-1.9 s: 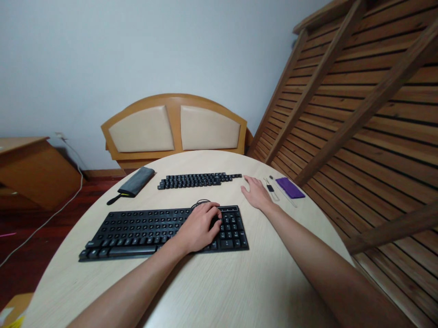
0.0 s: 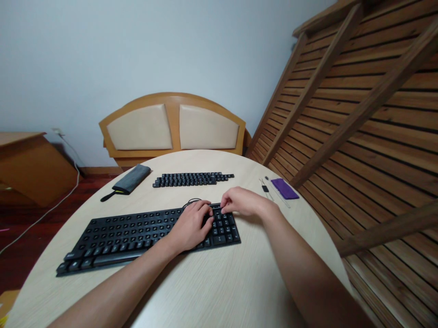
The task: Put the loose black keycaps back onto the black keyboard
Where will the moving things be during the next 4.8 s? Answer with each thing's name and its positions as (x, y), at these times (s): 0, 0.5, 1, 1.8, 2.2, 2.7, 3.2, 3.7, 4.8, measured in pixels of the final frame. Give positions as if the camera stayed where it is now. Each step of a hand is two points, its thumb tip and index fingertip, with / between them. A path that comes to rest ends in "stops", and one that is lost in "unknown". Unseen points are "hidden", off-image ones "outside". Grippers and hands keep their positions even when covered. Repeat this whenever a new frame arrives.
black keycap: (232, 176) (232, 176) (232, 176) (232, 176) (232, 176) (235, 178) (229, 191) (215, 206) (216, 209)
right hand: (224, 212)/(222, 211) (227, 210)/(222, 211) (226, 211)/(222, 211) (235, 188)/(235, 180) (235, 184)/(234, 172) (237, 184)/(236, 178) (229, 192)/(230, 192) (218, 209)/(216, 209) (221, 212)/(218, 211)

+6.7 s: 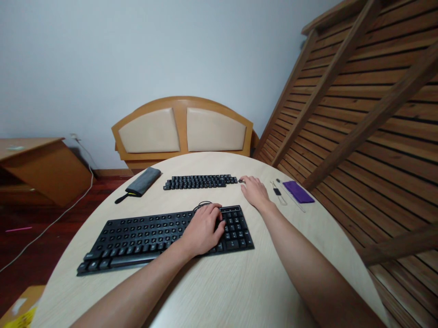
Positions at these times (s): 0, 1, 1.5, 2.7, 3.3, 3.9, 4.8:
black keycap: (240, 180) (219, 207) (220, 214) stops
left hand: (223, 222)/(222, 223) (221, 216)/(221, 207) (219, 217)/(220, 212) (221, 217)/(222, 214) stops
right hand: (243, 185)/(241, 180) (221, 211)/(221, 212) (228, 203)/(224, 202) (230, 209)/(224, 211) stops

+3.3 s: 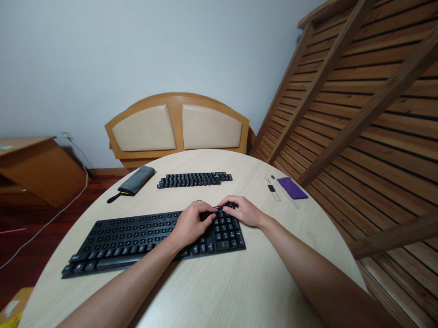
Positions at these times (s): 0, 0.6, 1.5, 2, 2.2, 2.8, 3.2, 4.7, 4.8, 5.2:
black keyboard: (159, 238) (159, 238) (158, 239) (159, 238) (159, 238) (159, 238) (159, 239) (201, 231) stops
right hand: (224, 209)/(218, 207) (223, 209)/(218, 208) (223, 209)/(218, 208) (220, 210)/(218, 208) (220, 211)/(218, 208) (218, 213)/(219, 209) (216, 214)/(219, 208) (244, 198)/(242, 204) stops

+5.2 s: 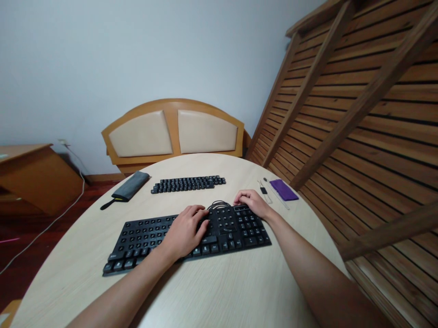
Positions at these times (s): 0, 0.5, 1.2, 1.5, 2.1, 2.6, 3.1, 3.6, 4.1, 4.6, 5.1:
black keycap: (219, 182) (219, 182) (219, 182) (219, 182) (219, 182) (218, 183) (216, 184) (216, 220) (217, 227) stops
left hand: (207, 220)/(209, 214) (207, 220)/(211, 216) (203, 223)/(209, 219) (202, 225)/(208, 220) (206, 212)/(208, 212) (216, 186)/(216, 182) (215, 187)/(216, 187) (216, 222)/(217, 223) (216, 231)/(217, 228) stops

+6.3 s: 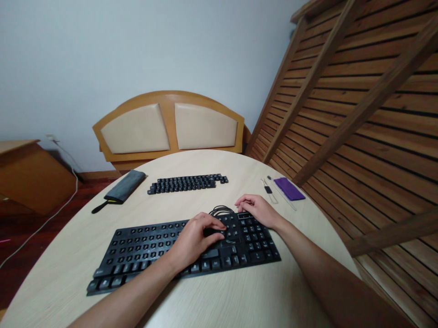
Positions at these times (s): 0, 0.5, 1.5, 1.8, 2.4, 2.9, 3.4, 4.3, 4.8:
black keycap: (225, 179) (225, 179) (225, 179) (225, 179) (225, 179) (225, 179) (224, 178) (225, 217) (223, 224)
right hand: (239, 204)/(236, 206) (239, 204)/(236, 206) (239, 204)/(236, 207) (239, 205)/(236, 207) (239, 204)/(236, 206) (232, 199)/(231, 201) (225, 185)/(222, 180) (230, 220)/(226, 220) (228, 228)/(225, 226)

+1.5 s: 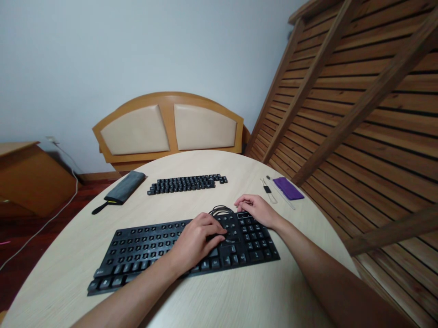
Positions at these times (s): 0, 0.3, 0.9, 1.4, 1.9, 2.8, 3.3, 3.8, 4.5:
black keycap: (224, 179) (224, 179) (224, 179) (224, 179) (223, 178) (225, 217) (223, 224) stops
left hand: (224, 238)/(229, 235) (221, 235)/(224, 233) (222, 235)/(221, 235) (220, 237)/(221, 232) (220, 236)/(221, 232) (218, 231)/(218, 227) stops
right hand: (239, 204)/(236, 207) (239, 204)/(235, 206) (239, 204)/(235, 206) (232, 199)/(230, 201) (225, 185)/(222, 181) (229, 220)/(226, 220) (228, 227)/(225, 226) stops

